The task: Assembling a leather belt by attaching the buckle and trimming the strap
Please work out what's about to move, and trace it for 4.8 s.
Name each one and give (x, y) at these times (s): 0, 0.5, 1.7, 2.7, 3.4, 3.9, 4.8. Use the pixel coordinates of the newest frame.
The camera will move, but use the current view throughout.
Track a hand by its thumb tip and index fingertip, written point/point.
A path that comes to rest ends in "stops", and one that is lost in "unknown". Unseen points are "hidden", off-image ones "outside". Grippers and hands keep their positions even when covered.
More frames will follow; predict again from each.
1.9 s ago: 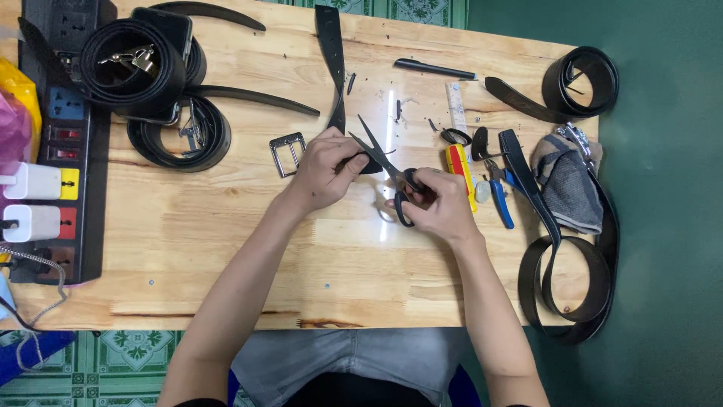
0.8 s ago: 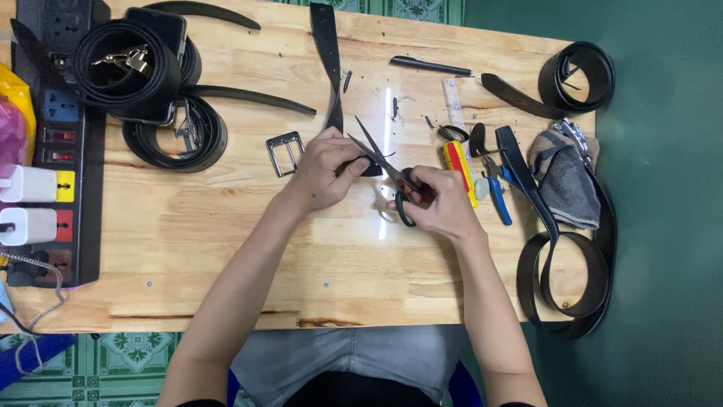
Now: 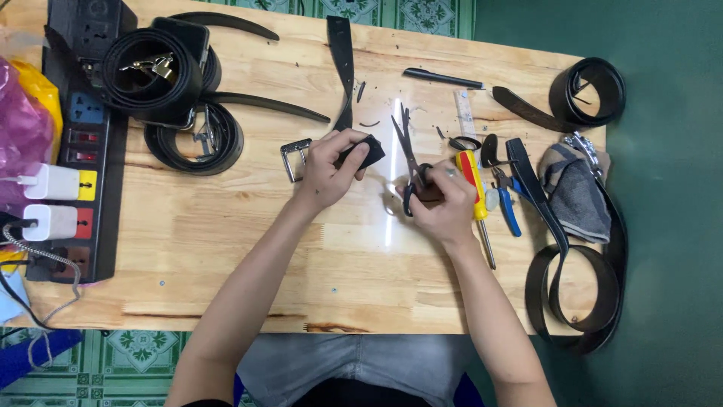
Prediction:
left hand: (368, 146)/(374, 157) (377, 148)/(389, 157) (372, 149)/(388, 157) (374, 146)/(385, 159) (375, 148)/(388, 155) (380, 151)/(391, 162) (373, 146)/(384, 158)
right hand: (401, 185)/(422, 191) (407, 187)/(429, 176) (408, 186)/(436, 175) (415, 188)/(437, 178) (411, 193)/(433, 179) (405, 204)/(424, 187) (403, 199)/(422, 194)

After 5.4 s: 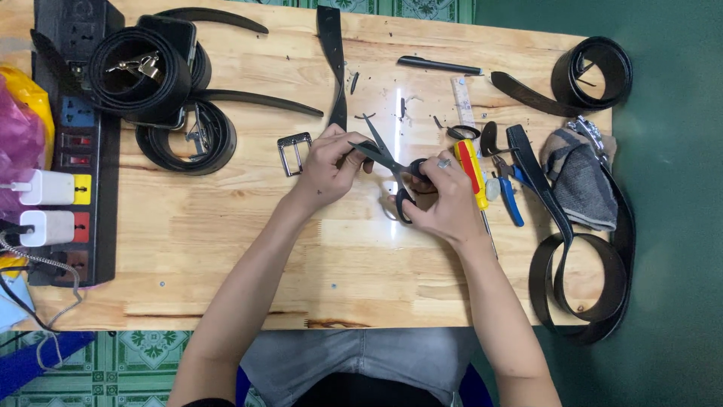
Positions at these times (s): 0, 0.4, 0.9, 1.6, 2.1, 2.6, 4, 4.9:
black-handled scissors: (396, 168) (395, 167) (396, 170) (400, 171) (397, 168) (399, 172) (408, 159) (399, 168)
left hand: (370, 142)/(374, 159) (369, 144)/(373, 162) (368, 144)/(367, 164) (376, 154)/(376, 168) (375, 148)/(375, 166) (382, 155)/(377, 170) (379, 156)/(375, 172) (383, 158)/(384, 169)
right hand: (402, 199)/(421, 185) (402, 199)/(419, 186) (403, 198)/(419, 191) (404, 195)/(423, 191) (403, 200)/(421, 187) (402, 202)/(423, 186) (406, 184)/(425, 183) (405, 205)/(423, 180)

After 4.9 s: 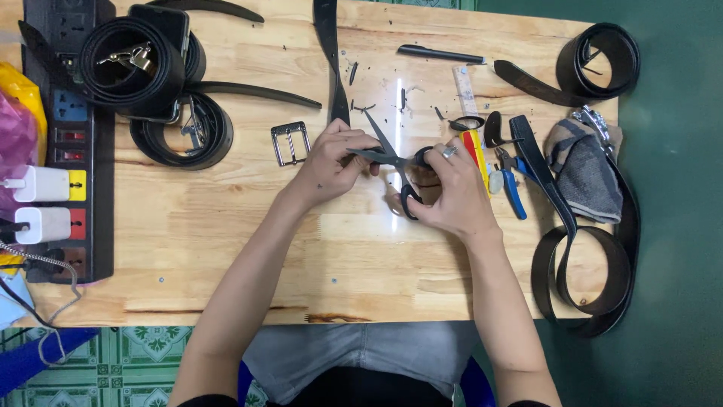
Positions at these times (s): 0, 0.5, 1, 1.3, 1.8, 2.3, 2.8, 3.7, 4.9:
black-handled scissors: (400, 163) (402, 167) (400, 166) (397, 165) (398, 165) (404, 168) (400, 152) (423, 171) (447, 218)
black leather strap with punched holes: (337, 78) (338, 78) (336, 78) (334, 77) (335, 79) (333, 80) (333, 75) (341, 80) (348, 128)
left hand: (383, 152)/(385, 163) (381, 150)/(377, 165) (377, 148)/(375, 165) (385, 154)/(379, 169) (380, 153)/(372, 171) (379, 150)/(374, 168) (362, 133)/(368, 118) (365, 140)/(376, 133) (401, 207)/(405, 181)
right hand: (406, 200)/(425, 175) (405, 194)/(426, 178) (406, 190)/(426, 182) (402, 199)/(424, 181) (406, 193)/(426, 185) (414, 189)/(428, 191) (409, 172)/(433, 168) (405, 175)/(421, 180) (406, 211)/(419, 177)

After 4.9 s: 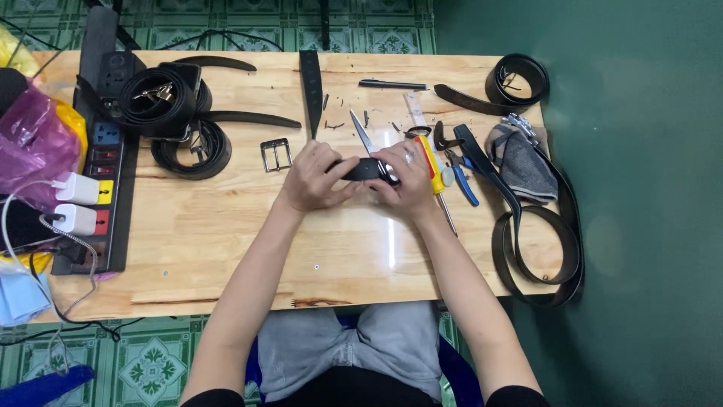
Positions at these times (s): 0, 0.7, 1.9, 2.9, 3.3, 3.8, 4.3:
black leather strap with punched holes: (313, 119) (339, 132) (359, 108) (351, 115) (345, 112) (327, 109) (324, 107)
loose silver belt buckle: (276, 155) (276, 155) (322, 157) (304, 164) stops
small rounded black leather piece: (438, 136) (438, 136) (438, 136) (438, 136) (437, 138) (376, 156) (374, 159)
left hand: (359, 180)/(360, 158) (370, 203)/(379, 190) (333, 173)/(329, 158) (362, 165)/(368, 155) (356, 153)/(363, 152) (343, 146)/(345, 137) (344, 146)/(344, 136)
right hand: (363, 182)/(371, 156) (371, 167)/(370, 152) (389, 178)/(377, 147) (397, 151)/(391, 144) (436, 143)/(441, 127) (377, 161)/(374, 157) (377, 159)/(375, 156)

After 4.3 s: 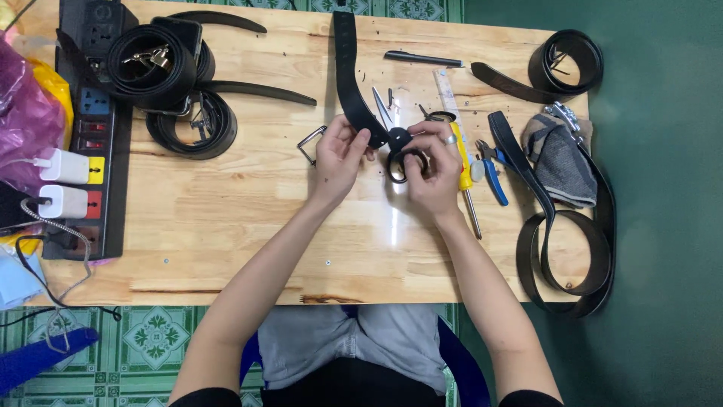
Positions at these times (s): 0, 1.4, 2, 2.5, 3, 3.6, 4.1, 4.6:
black leather strap with punched holes: (347, 85) (394, 124) (395, 119) (332, 77) (333, 74) (339, 82) (336, 87) (347, 90)
loose silver belt buckle: (313, 145) (313, 145) (344, 167) (365, 172) (366, 178) stops
small rounded black leather piece: (398, 147) (422, 245) (420, 232) (350, 130) (353, 122) (366, 129) (371, 145) (382, 160)
left hand: (367, 132)/(367, 120) (403, 240)/(433, 221) (402, 226)/(427, 211) (339, 123)/(346, 128) (354, 119)/(352, 113) (364, 129)/(357, 120) (371, 146)/(361, 127) (379, 152)/(376, 142)
right hand: (407, 154)/(405, 150) (373, 161)/(366, 156) (352, 195)/(346, 166) (379, 172)/(374, 172) (452, 142)/(469, 108) (453, 122)/(460, 106) (472, 129)/(463, 120) (473, 115)/(467, 112)

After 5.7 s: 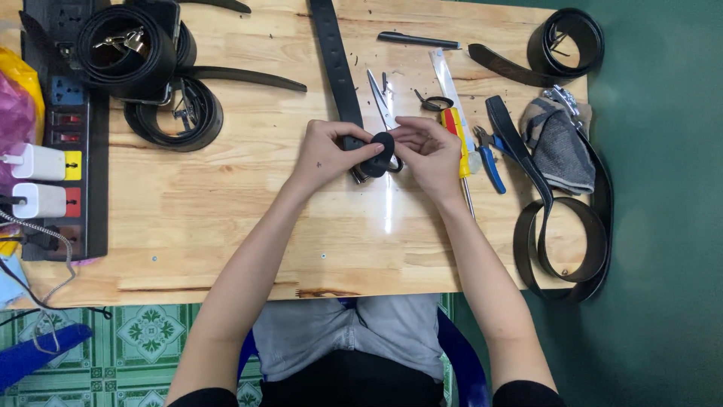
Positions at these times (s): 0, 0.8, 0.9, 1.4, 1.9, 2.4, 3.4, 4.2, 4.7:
small rounded black leather piece: (378, 155) (377, 158) (377, 157) (382, 159) (380, 161) (379, 160) (379, 157) (375, 158) (390, 143)
left hand: (379, 149)/(377, 138) (381, 150)/(378, 134) (381, 148)/(379, 133) (379, 148)/(379, 136) (378, 145)/(380, 138) (376, 145)/(378, 136) (376, 145)/(376, 135) (379, 141)/(375, 133) (363, 127)/(377, 101)
right hand: (386, 141)/(398, 113) (382, 146)/(392, 118) (384, 146)/(389, 122) (383, 148)/(392, 121) (382, 148)/(387, 129) (381, 150)/(385, 134) (384, 144)/(384, 122) (383, 147)/(386, 115) (395, 135)/(398, 118)

